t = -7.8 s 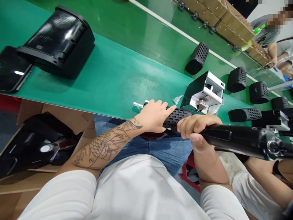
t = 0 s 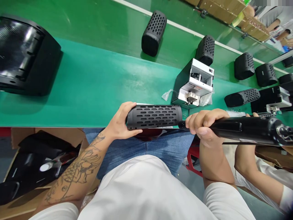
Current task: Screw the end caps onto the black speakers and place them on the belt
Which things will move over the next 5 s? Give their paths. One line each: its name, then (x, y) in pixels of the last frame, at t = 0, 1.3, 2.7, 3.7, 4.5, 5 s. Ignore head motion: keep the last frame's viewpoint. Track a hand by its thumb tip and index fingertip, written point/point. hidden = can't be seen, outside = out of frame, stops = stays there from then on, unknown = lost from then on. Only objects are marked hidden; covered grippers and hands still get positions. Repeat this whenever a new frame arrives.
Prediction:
black perforated speaker: (154, 117) (155, 117) (154, 116) (155, 116) (144, 116) (140, 117)
black electric screwdriver: (236, 128) (219, 134) (241, 81) (247, 126) (160, 126) (145, 130)
right hand: (194, 132)/(206, 131) (178, 138)/(185, 131) (227, 69)/(225, 78) (240, 121)/(232, 108) (113, 140)/(138, 133) (89, 174)/(127, 140)

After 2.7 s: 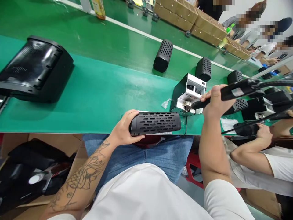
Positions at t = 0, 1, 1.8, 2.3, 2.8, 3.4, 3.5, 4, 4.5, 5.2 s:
black perforated speaker: (155, 123) (156, 123) (145, 123) (142, 123) (154, 131) (156, 122) stops
black electric screwdriver: (227, 94) (230, 127) (166, 128) (155, 131) (239, 96) (251, 106) (268, 120) (227, 130) (218, 124) (218, 131)
left hand: (142, 134)/(139, 112) (145, 135)/(141, 111) (145, 135)/(142, 111) (146, 133)/(143, 111) (147, 160)/(144, 142) (152, 131)/(162, 113) (152, 129)/(160, 111) stops
right hand: (215, 84)/(215, 90) (224, 122)/(219, 114) (127, 140)/(145, 135) (108, 168)/(136, 142) (223, 85)/(221, 90) (234, 97)/(229, 99) (249, 113)/(238, 111) (202, 128)/(203, 127) (188, 124)/(194, 123) (191, 134)/(197, 131)

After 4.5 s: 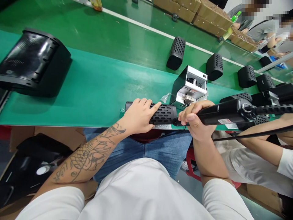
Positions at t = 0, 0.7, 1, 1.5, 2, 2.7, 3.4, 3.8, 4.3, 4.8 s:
black perforated speaker: (153, 114) (153, 115) (153, 115) (154, 115) (154, 116) (154, 115) (152, 116) (153, 115) (143, 115) (140, 116)
black electric screwdriver: (215, 114) (215, 121) (232, 87) (240, 103) (199, 115) (190, 119) (226, 89) (243, 105) (165, 111) (146, 117)
left hand: (152, 123)/(158, 104) (152, 124)/(158, 104) (153, 126)/(157, 105) (151, 126)/(153, 104) (151, 126)/(153, 104) (152, 125)/(154, 103) (137, 124)/(136, 102) (139, 126)/(134, 101) (143, 130)/(136, 103) (145, 128)/(139, 103)
right hand: (185, 115)/(192, 114) (187, 124)/(194, 122) (217, 79)/(219, 84) (224, 96)/(220, 97) (164, 123)/(173, 119) (150, 137)/(162, 124) (212, 82)/(216, 85) (223, 94)/(221, 96) (119, 127)/(134, 113) (96, 149)/(126, 133)

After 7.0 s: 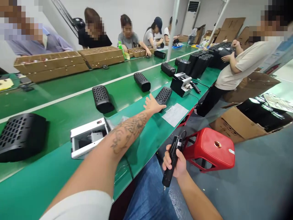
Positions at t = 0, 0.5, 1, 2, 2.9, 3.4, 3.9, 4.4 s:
black electric screwdriver: (172, 161) (186, 166) (140, 155) (125, 142) (137, 126) (151, 127) (127, 130) (127, 130)
black perforated speaker: (163, 97) (162, 119) outside outside outside stops
left hand: (165, 107)/(152, 94) (154, 131)/(144, 116) outside outside unknown
right hand: (175, 149)/(167, 150) (189, 155)/(182, 155) (131, 163)/(135, 142) (124, 128)/(118, 136) (139, 109)/(133, 115) (154, 114)/(147, 113) (131, 109)/(122, 114) (130, 112)/(122, 118)

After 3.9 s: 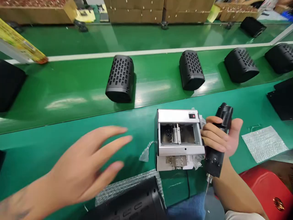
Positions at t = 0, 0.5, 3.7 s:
left hand: (114, 161)/(127, 142) (185, 136)/(193, 117) (221, 176)/(179, 155)
right hand: (242, 115)/(226, 117) (238, 119)/(222, 122) unknown

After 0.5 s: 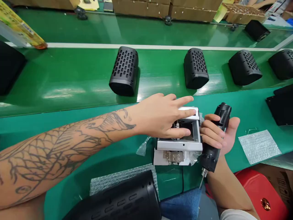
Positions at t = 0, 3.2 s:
left hand: (185, 132)/(194, 114) (217, 168)/(179, 148)

